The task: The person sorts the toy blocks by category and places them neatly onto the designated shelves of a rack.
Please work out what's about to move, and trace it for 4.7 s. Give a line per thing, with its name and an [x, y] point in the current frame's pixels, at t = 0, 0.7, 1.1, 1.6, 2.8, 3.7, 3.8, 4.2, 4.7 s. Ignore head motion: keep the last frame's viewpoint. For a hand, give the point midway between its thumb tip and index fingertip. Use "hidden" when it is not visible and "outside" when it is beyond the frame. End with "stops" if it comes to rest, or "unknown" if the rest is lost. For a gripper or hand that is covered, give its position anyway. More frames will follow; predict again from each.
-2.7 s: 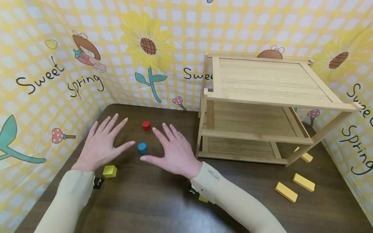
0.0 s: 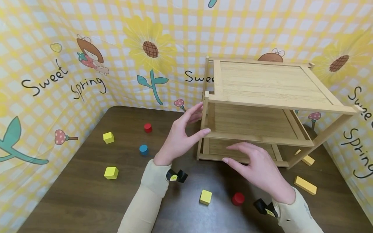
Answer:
long yellow-orange block: [287, 194] [287, 194] [287, 194] [287, 194] [287, 194] [287, 193] [287, 193] [283, 186] [274, 175]
right hand: [218, 153] [238, 155] [250, 156] [260, 163] [275, 187] [279, 193] [279, 193] [275, 185] [264, 176]

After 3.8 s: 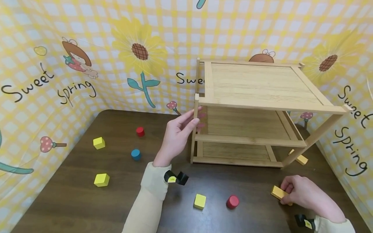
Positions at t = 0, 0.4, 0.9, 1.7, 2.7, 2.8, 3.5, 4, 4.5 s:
long yellow-orange block: [281, 194] [277, 187] [267, 177] [259, 174] [250, 148] [249, 145] [251, 129] [250, 115] [249, 101]
right hand: [274, 194] [269, 187] [258, 178] [250, 173] [242, 147] [242, 145] [244, 128] [244, 117] [241, 103]

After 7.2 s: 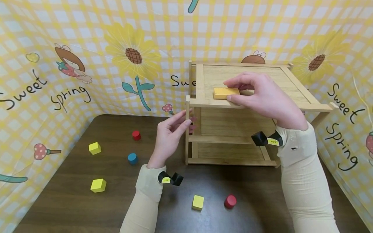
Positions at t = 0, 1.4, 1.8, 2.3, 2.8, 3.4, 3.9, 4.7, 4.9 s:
right hand: [219, 93] [245, 107] [252, 114] [282, 114] [316, 112] [338, 115] [339, 116] [307, 128] [301, 131]

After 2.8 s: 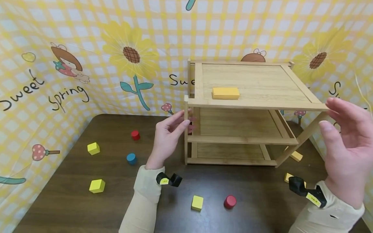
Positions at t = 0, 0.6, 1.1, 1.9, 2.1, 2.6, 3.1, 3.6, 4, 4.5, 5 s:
right hand: [317, 112] [340, 115] [341, 116] [308, 127] [301, 131] [292, 137] [287, 146] [284, 150] [285, 152] stops

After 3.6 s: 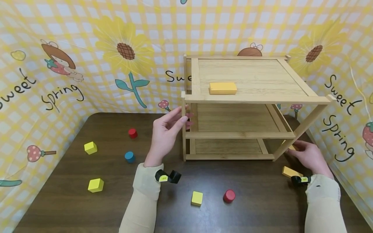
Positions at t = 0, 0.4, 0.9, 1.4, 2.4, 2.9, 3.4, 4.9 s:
long yellow-orange block: [291, 148] [292, 147] [292, 148] [292, 147] [298, 136] [300, 133] [304, 128] [324, 119]
right hand: [281, 144] [282, 146] [284, 147] [284, 146] [290, 137] [294, 135] [299, 131] [314, 122]

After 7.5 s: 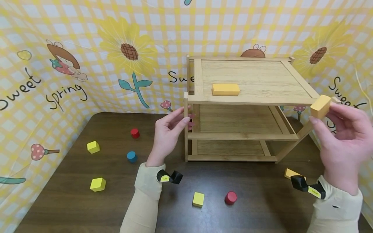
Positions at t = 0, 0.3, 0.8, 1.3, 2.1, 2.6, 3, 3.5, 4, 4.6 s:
long yellow-orange block: [321, 107] [310, 101] [298, 93] [292, 91] [272, 87] [268, 87] [266, 88] [264, 88] [263, 89] [261, 91]
right hand: [311, 112] [305, 105] [294, 98] [289, 95] [268, 92] [265, 91] [263, 90] [262, 90] stops

